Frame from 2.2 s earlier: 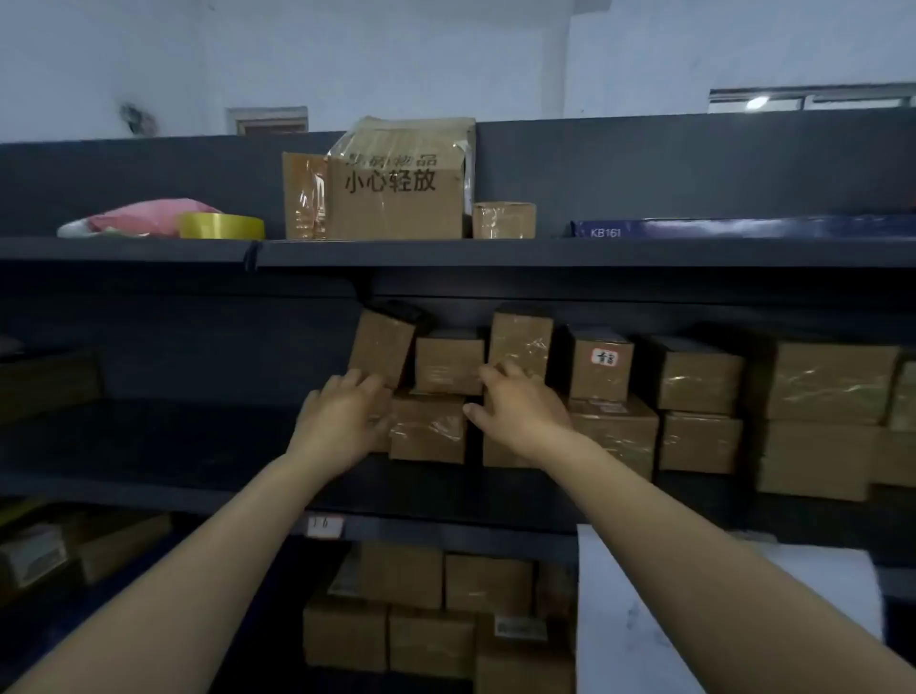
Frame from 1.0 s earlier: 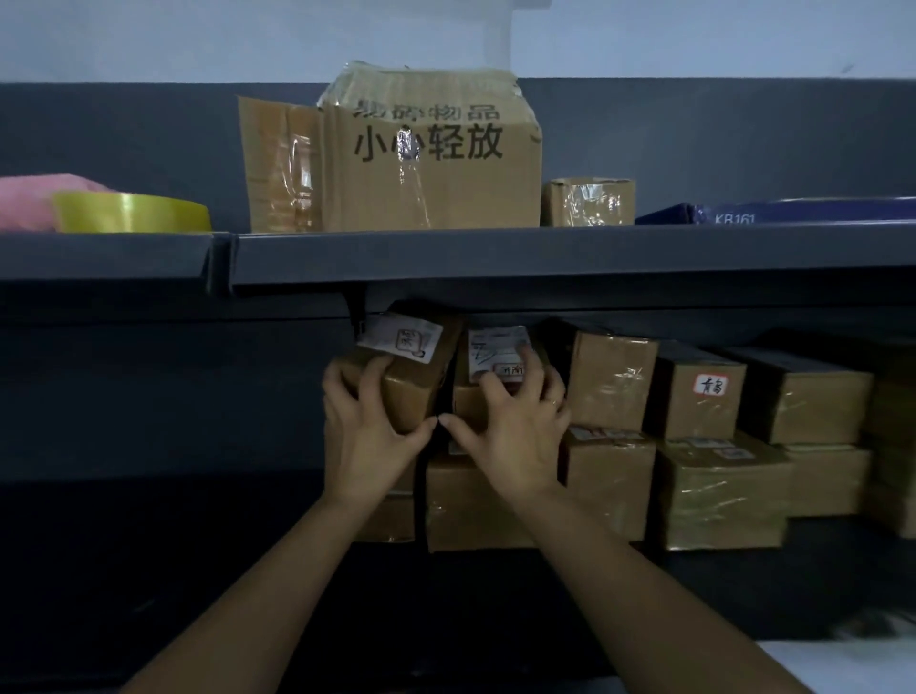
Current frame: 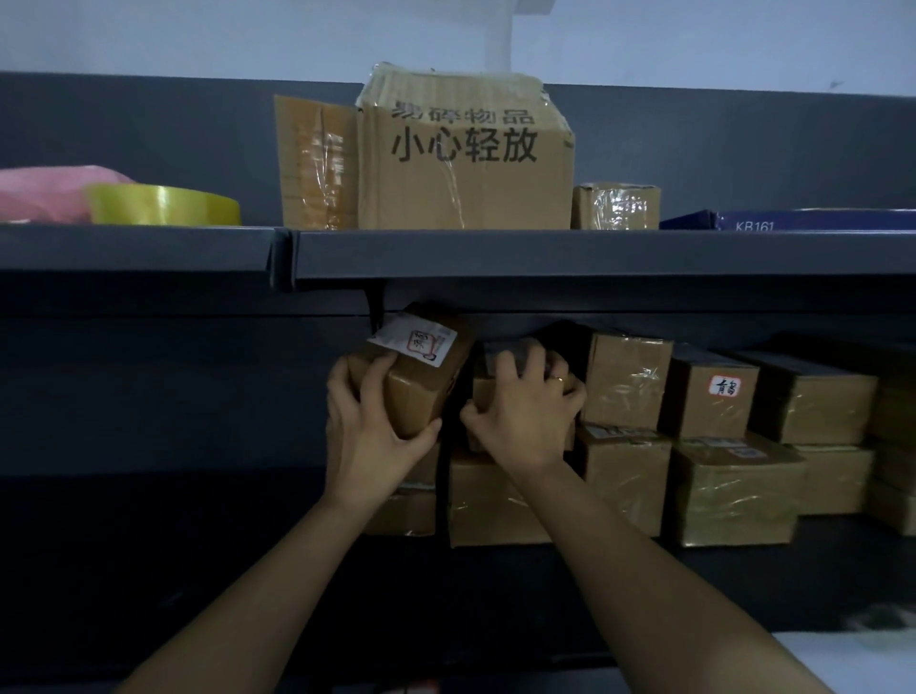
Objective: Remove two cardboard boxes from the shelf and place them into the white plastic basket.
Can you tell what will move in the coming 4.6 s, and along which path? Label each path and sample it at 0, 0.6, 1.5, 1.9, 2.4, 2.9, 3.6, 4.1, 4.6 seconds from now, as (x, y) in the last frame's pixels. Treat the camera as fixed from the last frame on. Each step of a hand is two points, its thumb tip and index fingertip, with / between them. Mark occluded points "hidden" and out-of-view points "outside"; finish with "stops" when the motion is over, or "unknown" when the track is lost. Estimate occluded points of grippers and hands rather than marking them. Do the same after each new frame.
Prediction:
small cardboard box with short white label: (412, 366) (405, 379) outside outside outside outside outside outside outside
small cardboard box with large scribbled label: (512, 386) (526, 400) outside outside hidden outside outside outside outside
left hand: (439, 423)/(390, 352) (426, 446)/(362, 364) outside outside outside outside outside outside outside
right hand: (469, 408)/(503, 368) (480, 425)/(558, 369) outside outside unknown

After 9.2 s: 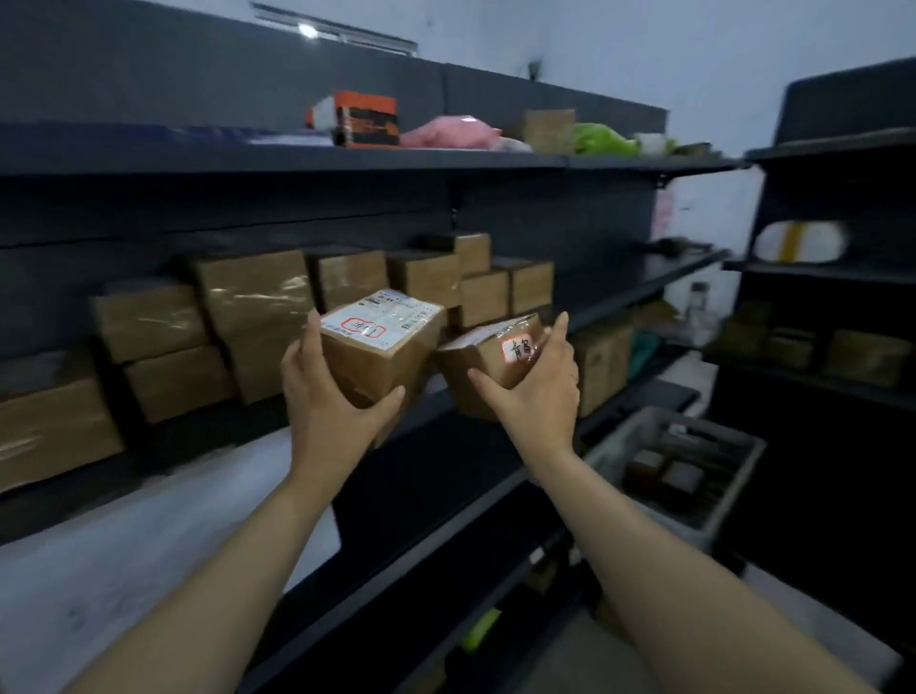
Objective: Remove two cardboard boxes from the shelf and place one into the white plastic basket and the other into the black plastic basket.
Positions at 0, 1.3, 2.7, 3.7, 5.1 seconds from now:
taped cardboard box with red-stamped shipping label: (381, 348) (690, 444) (727, 495) hidden hidden
cardboard box labelled 1-7: (494, 365) (778, 426) (807, 455) outside outside
left hand: (399, 391)/(308, 310) (692, 441)/(669, 418) (722, 492)/(716, 487) outside outside
right hand: (471, 367)/(570, 312) (777, 419)/(816, 415) (789, 467)/(831, 460) outside outside

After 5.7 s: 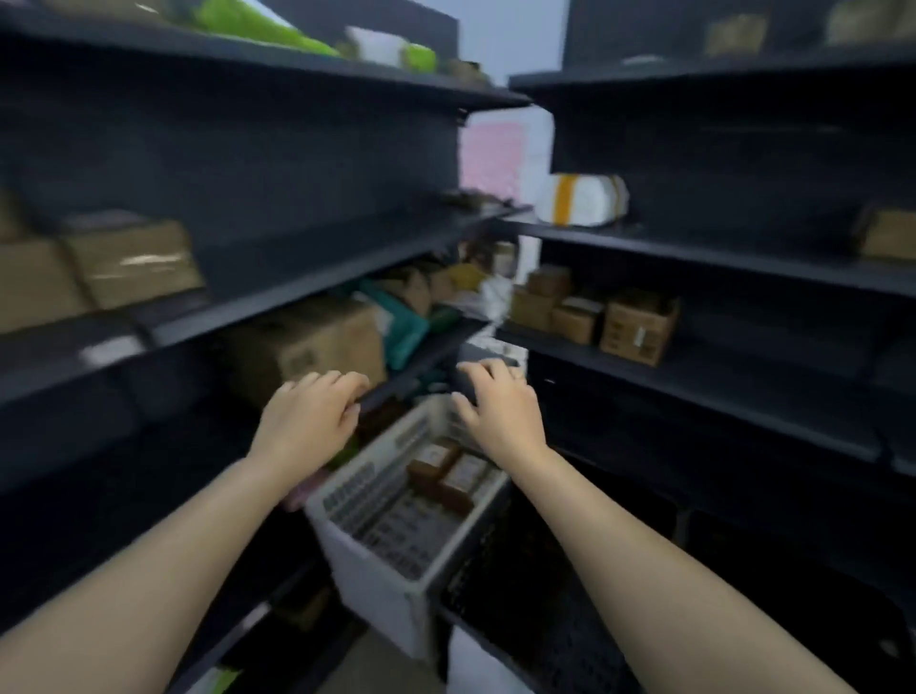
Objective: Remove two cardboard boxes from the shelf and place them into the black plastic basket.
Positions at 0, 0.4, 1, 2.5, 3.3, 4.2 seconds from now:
left hand: (355, 407)/(363, 383) outside unknown
right hand: (453, 388)/(460, 360) outside unknown

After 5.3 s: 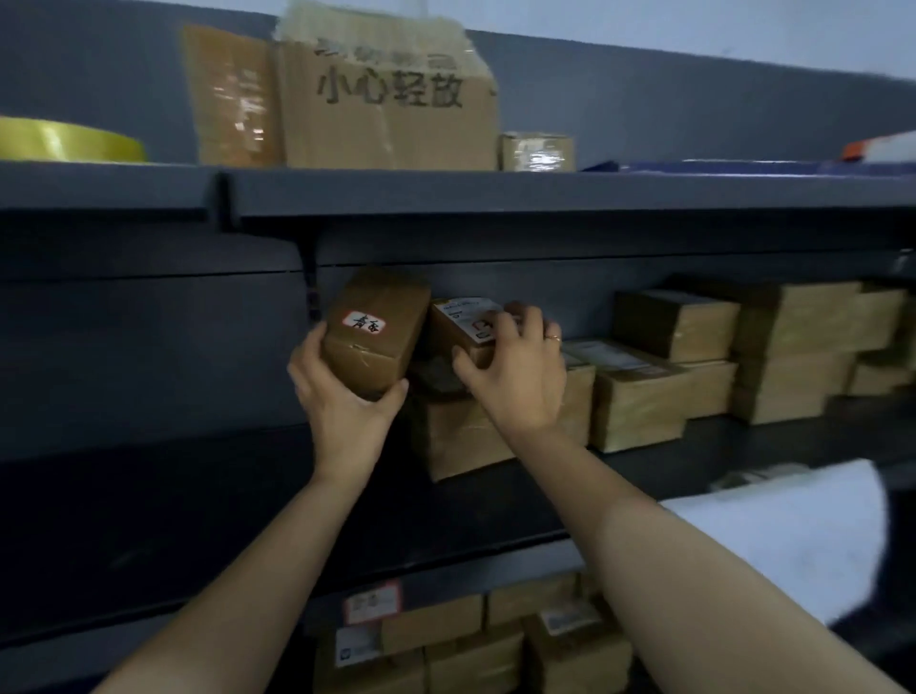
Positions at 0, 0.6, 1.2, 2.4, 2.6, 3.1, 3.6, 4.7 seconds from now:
plain cardboard box with small sticker: (375, 332) outside outside outside outside outside outside hidden
small flat cardboard box with shipping label: (472, 332) outside outside hidden hidden hidden hidden hidden
left hand: (405, 384)/(326, 321) outside outside unknown
right hand: (458, 348)/(491, 317) outside outside unknown

